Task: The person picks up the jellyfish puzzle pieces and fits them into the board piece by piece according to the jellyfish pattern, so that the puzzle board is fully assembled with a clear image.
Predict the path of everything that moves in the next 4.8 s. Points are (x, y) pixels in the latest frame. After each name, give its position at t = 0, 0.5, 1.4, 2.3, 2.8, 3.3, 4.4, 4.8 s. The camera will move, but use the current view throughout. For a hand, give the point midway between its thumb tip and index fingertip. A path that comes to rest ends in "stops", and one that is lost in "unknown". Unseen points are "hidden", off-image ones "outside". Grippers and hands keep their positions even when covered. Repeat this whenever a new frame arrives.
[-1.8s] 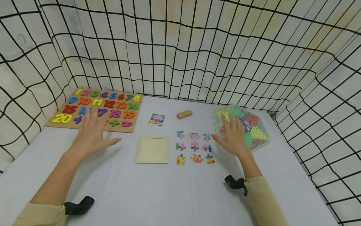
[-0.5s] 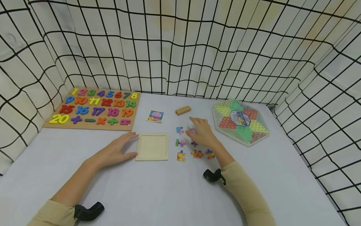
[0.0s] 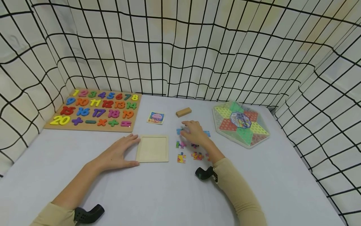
blue corner puzzle piece with pink patch: (179, 131) (179, 132) (181, 131) (176, 129) (166, 132) (154, 135) (146, 140) (145, 140)
right hand: (174, 127) (173, 130) (175, 130) (171, 126) (160, 129) (149, 132) (141, 137) (140, 138)

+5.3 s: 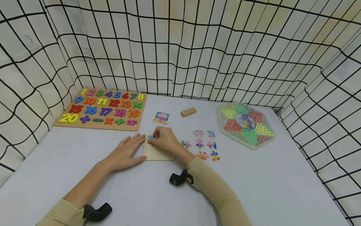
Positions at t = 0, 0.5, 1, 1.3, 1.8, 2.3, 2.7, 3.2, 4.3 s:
right hand: (145, 139) (145, 138) (145, 138) (149, 136) (164, 131) (182, 127) (189, 129) (190, 132) (193, 129)

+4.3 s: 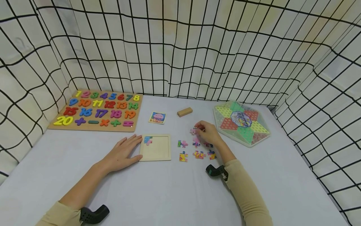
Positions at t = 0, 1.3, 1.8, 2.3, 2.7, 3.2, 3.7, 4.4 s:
pink jellyfish face puzzle piece: (194, 131) (171, 133) (162, 136) (156, 138) stops
right hand: (189, 128) (165, 130) (156, 133) (150, 136) (150, 137) (150, 138) stops

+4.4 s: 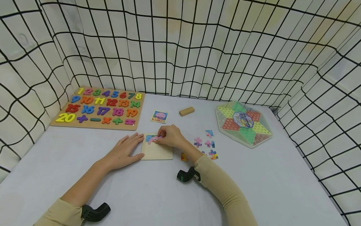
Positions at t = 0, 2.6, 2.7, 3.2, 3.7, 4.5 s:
right hand: (150, 138) (197, 130) (199, 131) (201, 133) (201, 133) (200, 129)

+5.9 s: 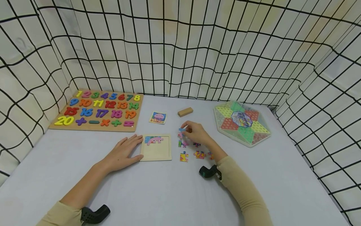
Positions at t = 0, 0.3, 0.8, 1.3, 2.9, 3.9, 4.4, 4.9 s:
blue corner puzzle piece with pink tab: (182, 132) (178, 132) (170, 134) (166, 137) stops
right hand: (175, 130) (171, 130) (164, 133) (160, 135) (157, 139) (158, 139) (166, 137) (173, 140)

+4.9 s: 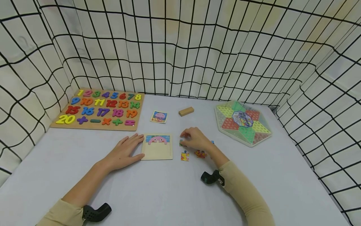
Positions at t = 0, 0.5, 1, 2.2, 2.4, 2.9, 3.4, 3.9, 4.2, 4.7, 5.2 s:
green and pink edge puzzle piece: (183, 143) (184, 143) (184, 143) (180, 137) (177, 137) (166, 138) (156, 142) (150, 143) stops
right hand: (174, 140) (177, 143) (178, 143) (174, 135) (171, 135) (160, 136) (151, 139) (146, 140) (145, 141) (145, 143) (145, 145)

